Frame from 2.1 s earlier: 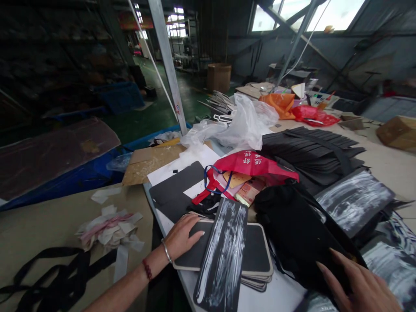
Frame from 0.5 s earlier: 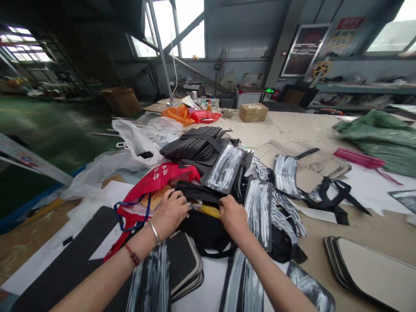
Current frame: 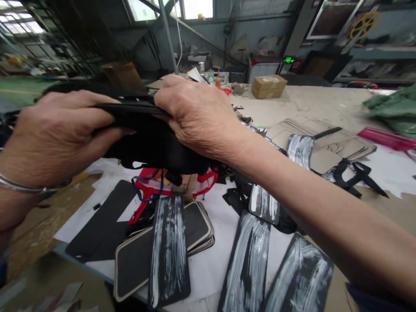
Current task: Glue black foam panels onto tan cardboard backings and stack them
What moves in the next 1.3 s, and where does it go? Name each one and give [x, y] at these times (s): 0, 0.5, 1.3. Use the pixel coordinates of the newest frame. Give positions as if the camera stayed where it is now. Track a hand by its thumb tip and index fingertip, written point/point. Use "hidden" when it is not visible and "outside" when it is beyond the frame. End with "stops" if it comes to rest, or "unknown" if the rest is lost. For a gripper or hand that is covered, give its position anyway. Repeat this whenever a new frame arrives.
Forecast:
black zippered bag: [140, 130] [105, 170] [81, 199]
right hand: [162, 106]/[163, 118] [198, 156]/[199, 160] [225, 173]/[221, 174]

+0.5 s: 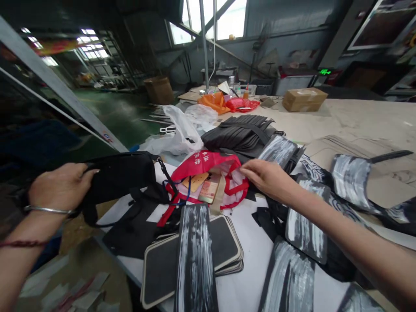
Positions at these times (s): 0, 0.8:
black zippered bag: [157, 175] [124, 195]
right hand: [241, 170]/[241, 175] [258, 189]/[253, 190]

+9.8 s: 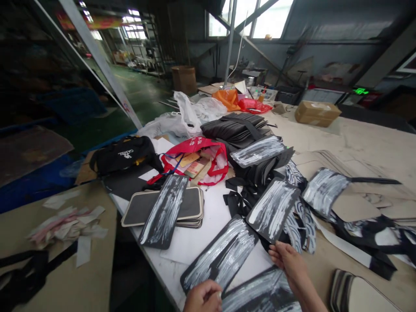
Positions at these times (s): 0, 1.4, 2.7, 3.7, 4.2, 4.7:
black foam panel with glue on one side: [273, 210] [292, 228] [338, 158] outside outside outside
right hand: [270, 241]/[273, 244] [310, 266]/[303, 269] unknown

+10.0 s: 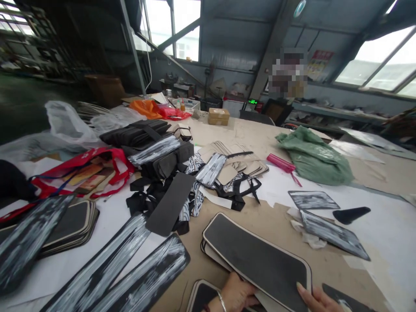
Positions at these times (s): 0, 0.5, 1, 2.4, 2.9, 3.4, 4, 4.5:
black foam panel with glue on one side: [257, 260] [312, 250] outside outside outside outside outside outside
tan cardboard backing: [257, 262] [312, 252] outside outside outside outside outside outside
left hand: [267, 288]/[263, 272] [240, 255]/[253, 262] [202, 261]/[215, 261] outside outside outside outside outside

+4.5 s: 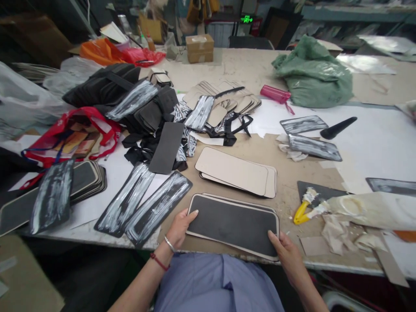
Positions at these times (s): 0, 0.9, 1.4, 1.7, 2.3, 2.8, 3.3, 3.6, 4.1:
black foam panel with glue on one side: [233, 225] [234, 223] [234, 222] [234, 221] [238, 223] [237, 221] [235, 221] [236, 221] [246, 229]
tan cardboard backing: [233, 226] [234, 224] [234, 223] [234, 222] [238, 224] [237, 222] [235, 221] [236, 222] [246, 229]
left hand: [201, 212]/[202, 210] [207, 214]/[205, 211] [207, 211]/[205, 210] [208, 211]/[206, 209] [207, 208]/[207, 210] [207, 208]/[203, 212] [203, 208]/[194, 215] [204, 209]/[194, 215] [206, 226]/[205, 228]
right hand: [270, 233]/[265, 237] [275, 231]/[273, 239] [273, 230]/[273, 238] [274, 229]/[274, 238] [273, 230]/[275, 238] [274, 229]/[277, 239] [269, 229]/[277, 239] [269, 229]/[276, 239] [284, 247]/[287, 255]

